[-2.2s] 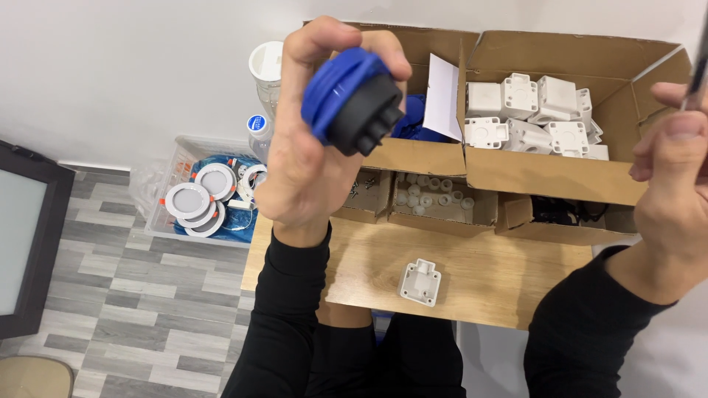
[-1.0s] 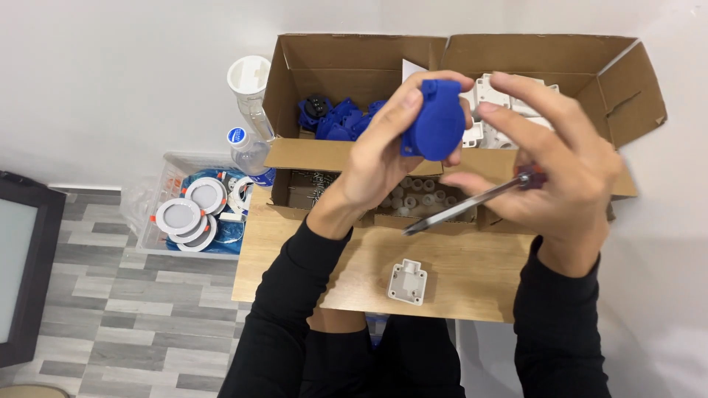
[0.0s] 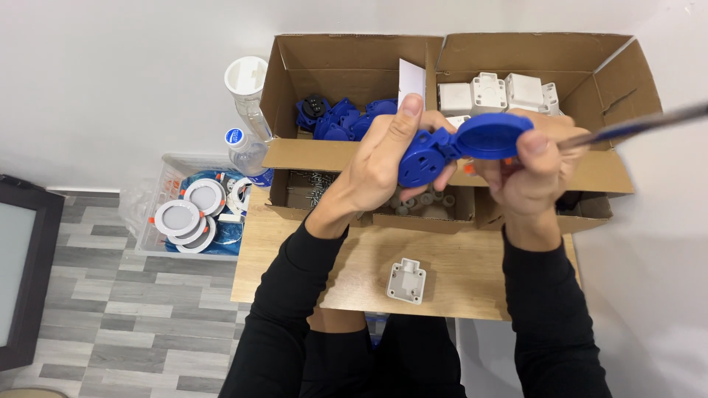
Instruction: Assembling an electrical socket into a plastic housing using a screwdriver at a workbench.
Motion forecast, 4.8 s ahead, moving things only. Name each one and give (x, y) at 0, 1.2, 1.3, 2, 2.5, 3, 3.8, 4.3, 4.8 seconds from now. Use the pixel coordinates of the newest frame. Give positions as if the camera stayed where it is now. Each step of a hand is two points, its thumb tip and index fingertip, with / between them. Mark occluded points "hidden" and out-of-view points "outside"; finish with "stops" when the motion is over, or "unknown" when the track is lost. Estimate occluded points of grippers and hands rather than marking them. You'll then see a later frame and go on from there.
blue and black socket with flip lid: (434, 153) (425, 159) (430, 160) (430, 163) (441, 145) (446, 137) (463, 153) (464, 141) (461, 138)
red and orange screwdriver handle: (492, 166) (492, 189) (515, 184) (507, 197) (523, 188) (534, 165) (556, 180) (550, 177) (563, 182)
double-ended metal screwdriver shaft: (633, 127) (461, 244) (557, 263) (452, 263) (470, 261) (513, 187) (621, 270) (609, 210) (649, 216)
left hand: (417, 104)/(460, 162) (400, 99)/(455, 134) (411, 112)/(462, 144) (410, 116)/(468, 131) (448, 173)/(470, 101) (444, 149)/(454, 94) (472, 190)/(469, 108) (478, 199)/(461, 90) (462, 173)/(465, 108)
right hand: (525, 133)/(485, 156) (421, 189)/(448, 138) (460, 194)/(471, 139) (422, 196)/(458, 137) (434, 206)/(477, 130) (479, 143)/(486, 104) (515, 165)/(510, 115) (491, 158)/(514, 125) (520, 169)/(516, 96)

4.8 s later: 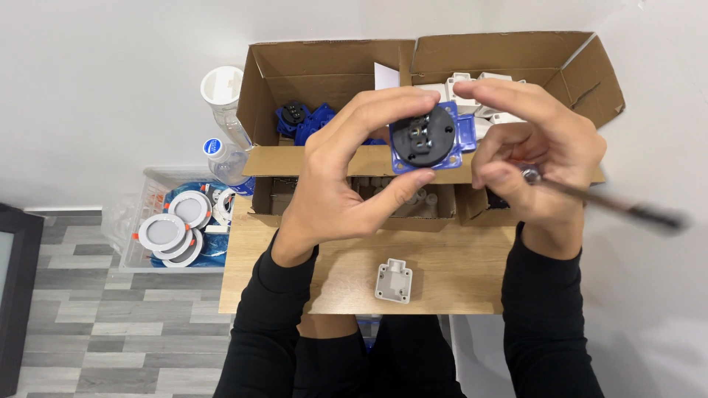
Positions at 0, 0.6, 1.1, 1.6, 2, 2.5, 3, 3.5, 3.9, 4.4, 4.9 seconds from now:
blue and black socket with flip lid: (428, 136) (434, 131) (434, 133) (457, 127) (446, 130) (467, 134) (448, 130) (450, 130) (425, 130) (322, 81) (281, 67)
red and orange screwdriver handle: (529, 174) (519, 158) (536, 155) (552, 152) (546, 159) (534, 156) (525, 159) (531, 162) (531, 160) (515, 165) (452, 231)
double-ended metal screwdriver shaft: (608, 201) (563, 162) (630, 167) (623, 157) (638, 145) (563, 151) (545, 178) (571, 178) (553, 182) (470, 198) (346, 314)
left hand: (432, 169)/(429, 107) (431, 164)/(423, 91) (439, 162)/(432, 108) (443, 152)/(445, 90) (445, 158)/(447, 113) (443, 165)/(439, 91) (450, 166)/(440, 92) (445, 158)/(439, 104) (425, 153)/(428, 85) (352, 114)/(302, 47) (297, 87)/(269, 56)
right hand: (487, 163)/(481, 92) (473, 129)/(476, 106) (517, 132)/(504, 84) (487, 142)/(504, 120) (553, 121)/(549, 84) (483, 160)/(496, 101) (465, 158)/(481, 120) (479, 149)/(500, 96) (481, 142)/(496, 96) (447, 171)/(454, 143) (381, 299)/(370, 279)

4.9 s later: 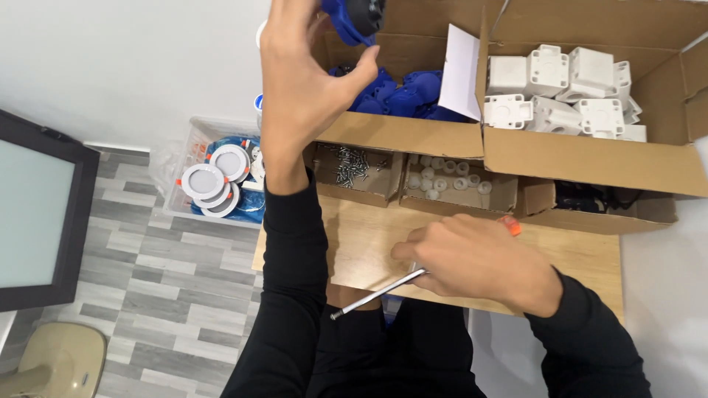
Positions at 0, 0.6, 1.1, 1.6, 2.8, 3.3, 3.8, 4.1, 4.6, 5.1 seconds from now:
blue and black socket with flip lid: (355, 18) (357, 57) hidden hidden hidden hidden hidden hidden hidden hidden
red and orange screwdriver handle: (508, 227) (496, 250) (518, 216) (541, 180) (386, 264) (392, 272) (394, 275) stops
double-ended metal screwdriver shaft: (378, 293) (382, 292) (410, 253) (562, 149) (558, 277) (525, 307) (479, 319) (471, 318) (468, 320) (465, 317)
left hand: (368, 44)/(344, 2) (373, 80)/(364, 40) (361, 85)/(349, 65) (474, 122)/(390, 143) (424, 288)/(416, 249) (426, 285)/(418, 240) (428, 285)/(418, 250) stops
right hand: (417, 285)/(408, 263) (419, 297)/(418, 269) (435, 255)/(433, 246) (556, 142)/(548, 157) (542, 277)/(533, 274) (487, 299)/(494, 296) (448, 297)/(444, 289) (443, 294)/(439, 292) (444, 291)/(438, 293) (441, 287)/(437, 289)

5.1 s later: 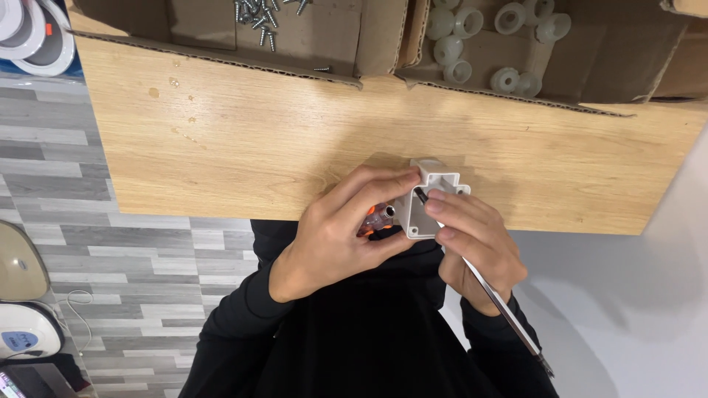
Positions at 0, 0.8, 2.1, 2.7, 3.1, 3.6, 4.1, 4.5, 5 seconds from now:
double-ended metal screwdriver shaft: (485, 283) (478, 289) (491, 295) (491, 296) (492, 295) (489, 300) stops

